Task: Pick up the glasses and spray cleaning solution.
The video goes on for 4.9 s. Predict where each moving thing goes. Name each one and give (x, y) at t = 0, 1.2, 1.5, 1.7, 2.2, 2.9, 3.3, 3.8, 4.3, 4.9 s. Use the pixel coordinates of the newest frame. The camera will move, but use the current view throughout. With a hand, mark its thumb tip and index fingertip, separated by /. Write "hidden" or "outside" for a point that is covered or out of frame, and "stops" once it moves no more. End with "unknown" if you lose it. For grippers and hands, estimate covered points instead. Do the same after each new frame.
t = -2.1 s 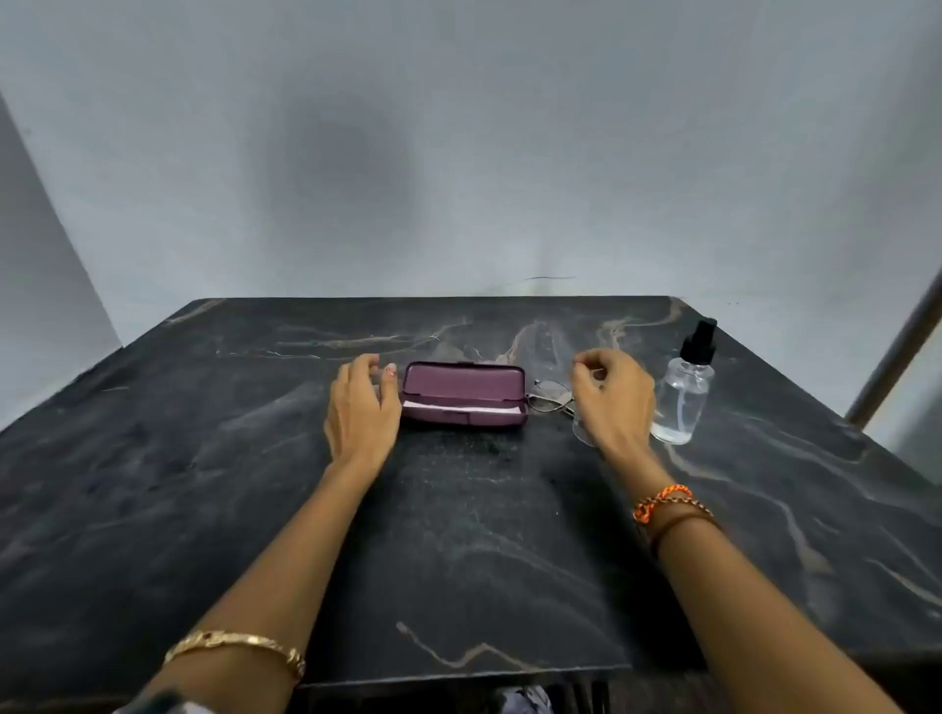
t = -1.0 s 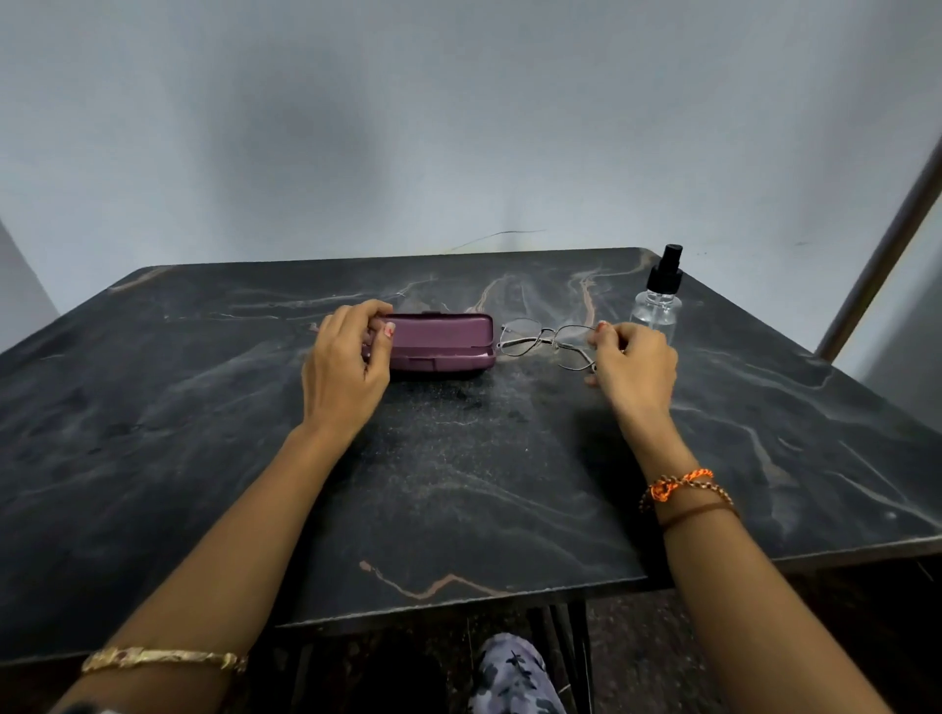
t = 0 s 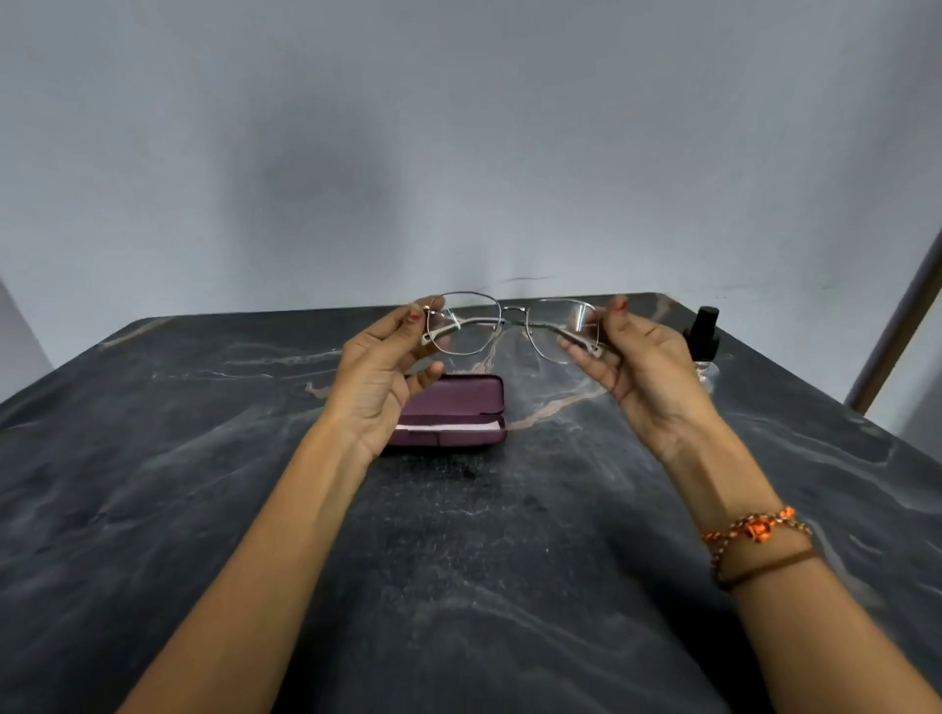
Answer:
metal-framed glasses: (512, 322) (518, 310) (533, 313) (542, 317) (551, 335) (603, 282) (596, 270) (593, 293) (603, 299) (579, 287)
clear spray bottle with black cap: (704, 361) (704, 361) (704, 361) (704, 361) (704, 361) (704, 361) (704, 361) (674, 351) (649, 359) (693, 349)
left hand: (428, 315)/(447, 306) (424, 294)/(417, 268) (434, 303)/(446, 290) (442, 312)/(453, 310) (471, 349)/(481, 331) (526, 294)/(531, 284) (526, 282)/(528, 276) (526, 298)/(528, 290) (538, 300)/(539, 287) (512, 290)/(515, 282)
right hand: (603, 307)/(578, 324) (621, 290)/(596, 316) (635, 289)/(615, 314) (644, 282)/(621, 303) (635, 292)/(621, 305) (714, 276)/(721, 255) (638, 383)/(704, 293) (624, 375)/(659, 278) (609, 376)/(627, 286) (660, 361)/(697, 268)

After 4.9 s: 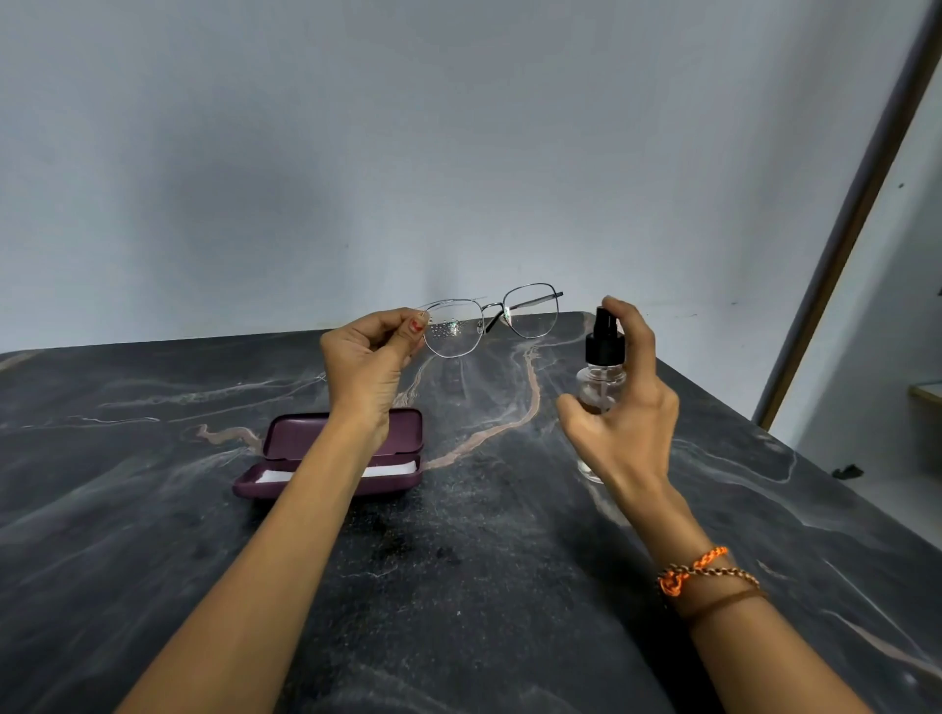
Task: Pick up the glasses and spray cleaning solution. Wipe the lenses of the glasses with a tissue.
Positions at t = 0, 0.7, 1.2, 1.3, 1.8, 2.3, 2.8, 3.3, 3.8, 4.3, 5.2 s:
metal-framed glasses: (492, 317) (486, 317) (481, 321) (478, 318) (287, 305) (259, 341) (253, 359) (261, 365) (261, 367) (295, 366) (401, 349)
clear spray bottle with black cap: (601, 384) (605, 395) (600, 403) (601, 412) stops
white tissue: (380, 471) (380, 471) (380, 471) (380, 471) (380, 471) (380, 471) (380, 471) (366, 468) (391, 430) (429, 408) (489, 356)
purple glasses case: (305, 452) (305, 452) (305, 452) (305, 452) (305, 452) (305, 452) (322, 459) (335, 457) (337, 454) (359, 452) (359, 452)
left hand: (422, 320)/(424, 312) (416, 321)/(415, 315) (410, 321)/(410, 313) (407, 320)/(408, 312) (197, 325)/(189, 323) (172, 355)/(163, 350) (157, 365)/(149, 359) (167, 367)/(158, 363) (167, 369)/(159, 364) (202, 372)/(195, 368) (325, 359)/(323, 349)
right hand: (574, 392)/(604, 298) (577, 406)/(635, 311) (543, 404)/(630, 322) (546, 398)/(654, 319) (432, 424)/(429, 411) (394, 454)/(387, 456) (379, 482)/(384, 475) (401, 464)/(394, 473) (387, 400)/(387, 411) (415, 391)/(404, 394) (507, 345)/(481, 331)

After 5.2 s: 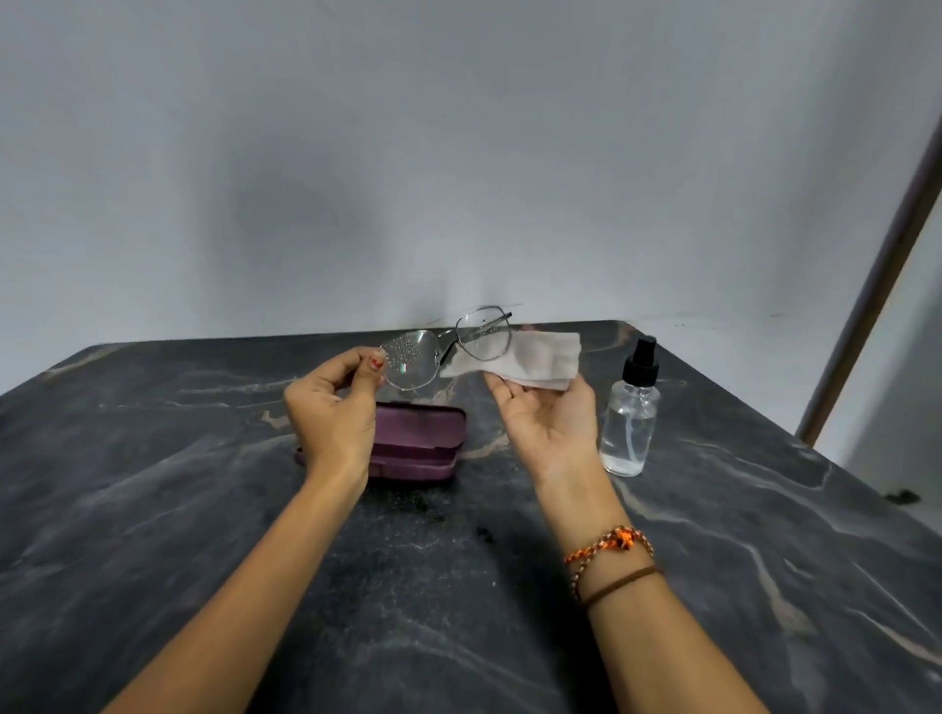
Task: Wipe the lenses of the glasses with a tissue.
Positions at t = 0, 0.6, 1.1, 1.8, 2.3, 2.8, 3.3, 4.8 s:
metal-framed glasses: (447, 345) (461, 371) (463, 381) (455, 376) (464, 376) (460, 373) (460, 371) (452, 373)
white tissue: (524, 358) (496, 372) (511, 370) (512, 348) (533, 343) (532, 347) (532, 341) (512, 360)
left hand: (380, 351)/(379, 342) (398, 370)/(397, 350) (407, 376)/(405, 353) (388, 366)/(388, 352) (396, 362)/(393, 349) (391, 362)/(391, 350) (391, 362)/(391, 349) (386, 370)/(384, 346)
right hand: (543, 345)/(520, 331) (515, 349)/(504, 364) (560, 338)/(510, 354) (488, 357)/(499, 349) (505, 344)/(509, 350) (500, 347)/(503, 342) (503, 345)/(501, 339) (481, 374)/(503, 354)

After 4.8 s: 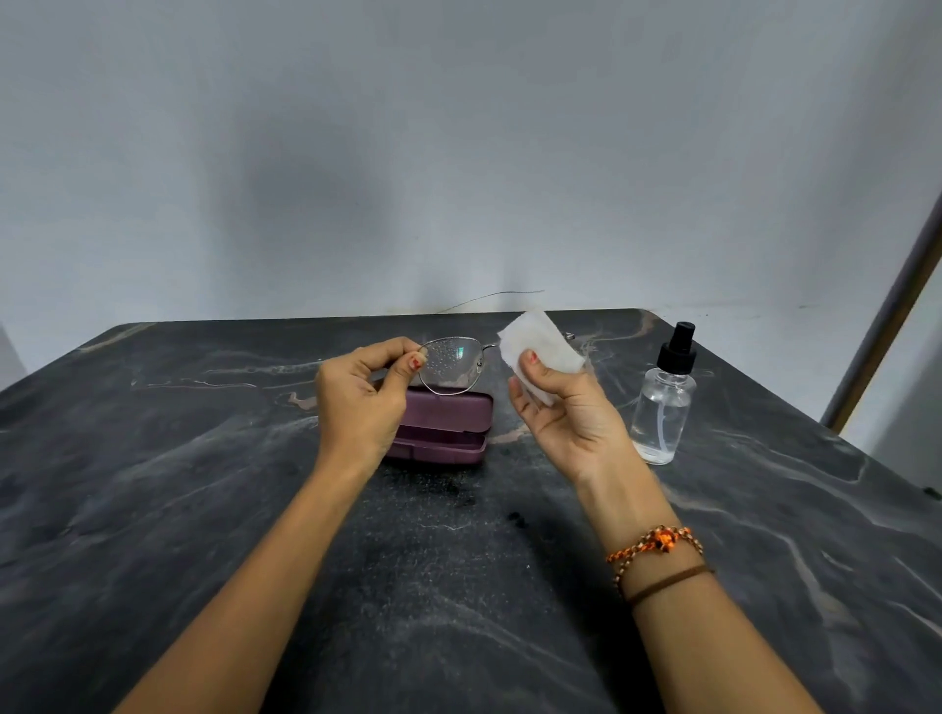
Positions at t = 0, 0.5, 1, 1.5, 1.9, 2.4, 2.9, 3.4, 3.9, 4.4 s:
metal-framed glasses: (487, 358) (501, 370) (494, 353) (470, 356) (489, 356) (480, 358) (465, 359) (496, 368) (466, 360) (481, 356)
white tissue: (537, 347) (545, 345) (563, 340) (515, 363) (535, 335) (532, 359) (516, 357) (540, 336) (515, 358) (528, 337)
left hand: (420, 354)/(420, 330) (432, 360)/(441, 345) (422, 350)/(422, 329) (418, 348)/(418, 330) (422, 350)/(424, 337) (433, 355)/(433, 333) (424, 354)/(423, 329) (437, 363)/(442, 342) (413, 351)/(412, 321) (421, 357)/(414, 324)
right hand: (515, 359)/(538, 340) (519, 357)/(541, 340) (546, 333)/(544, 332) (516, 351)/(523, 334) (544, 330)/(532, 341) (532, 350)/(553, 327) (519, 347)/(533, 328) (542, 337)/(548, 334) (521, 356)/(533, 342) (535, 336)/(540, 325)

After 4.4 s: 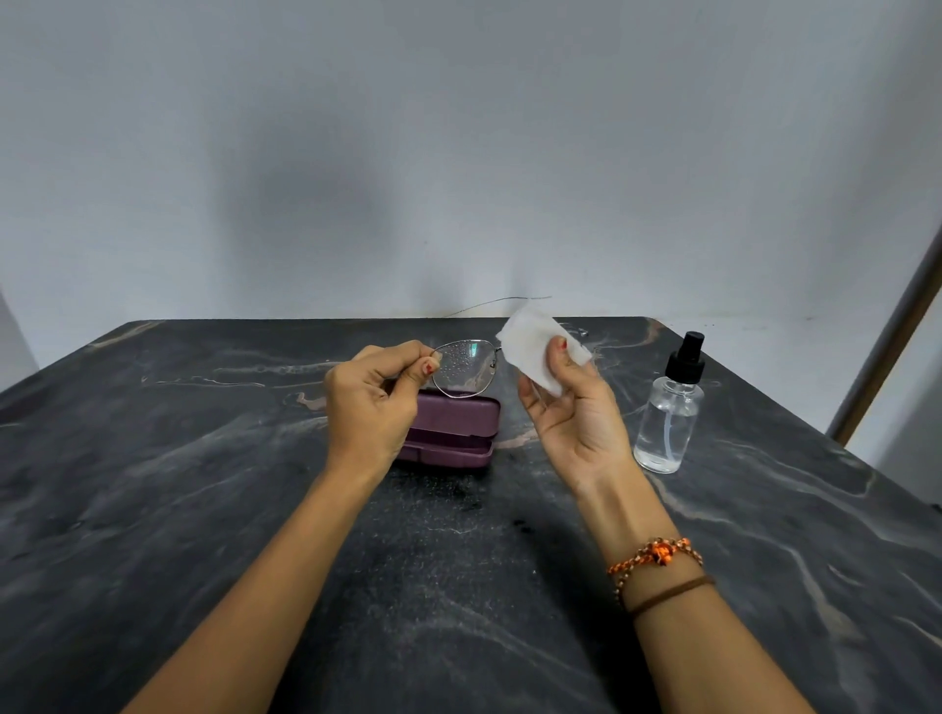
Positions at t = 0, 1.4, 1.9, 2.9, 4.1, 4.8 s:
metal-framed glasses: (490, 361) (479, 343) (455, 320) (449, 314) (556, 341) (548, 334)
white tissue: (537, 343) (552, 340) (543, 346) (488, 364) (499, 347) (490, 360)
left hand: (431, 360)/(425, 328) (406, 344)/(403, 327) (385, 331)/(381, 318) (377, 329)/(381, 324) (471, 364)/(474, 340) (470, 369)/(454, 333)
right hand: (545, 342)/(550, 331) (567, 337)/(549, 327) (564, 343)/(548, 335) (505, 352)/(492, 339) (490, 349)/(495, 335) (476, 365)/(495, 340)

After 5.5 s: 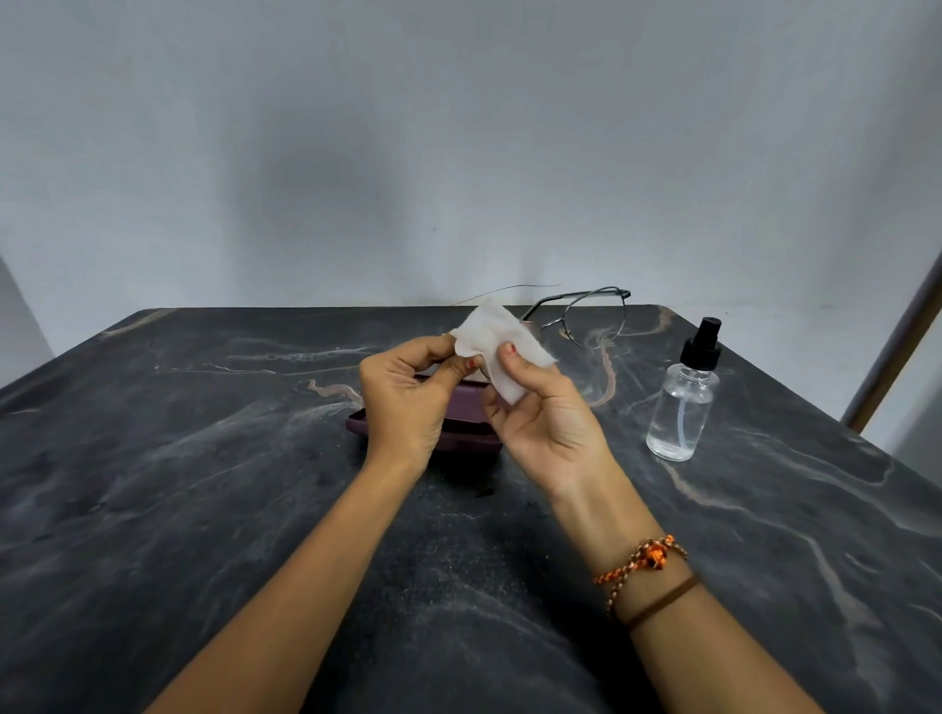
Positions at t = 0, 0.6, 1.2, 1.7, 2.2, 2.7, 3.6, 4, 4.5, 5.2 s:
metal-framed glasses: (561, 321) (565, 331) (567, 334) (564, 340) (562, 331) (570, 333) (565, 316) (567, 329) (568, 334) (572, 326)
right hand: (490, 346)/(500, 324) (494, 347)/(505, 323) (499, 344)/(505, 325) (499, 347)/(495, 336) (498, 348)/(511, 331) (498, 348)/(507, 330) (502, 347)/(498, 323) (494, 343)/(482, 338) (488, 348)/(488, 328) (494, 344)/(494, 322)

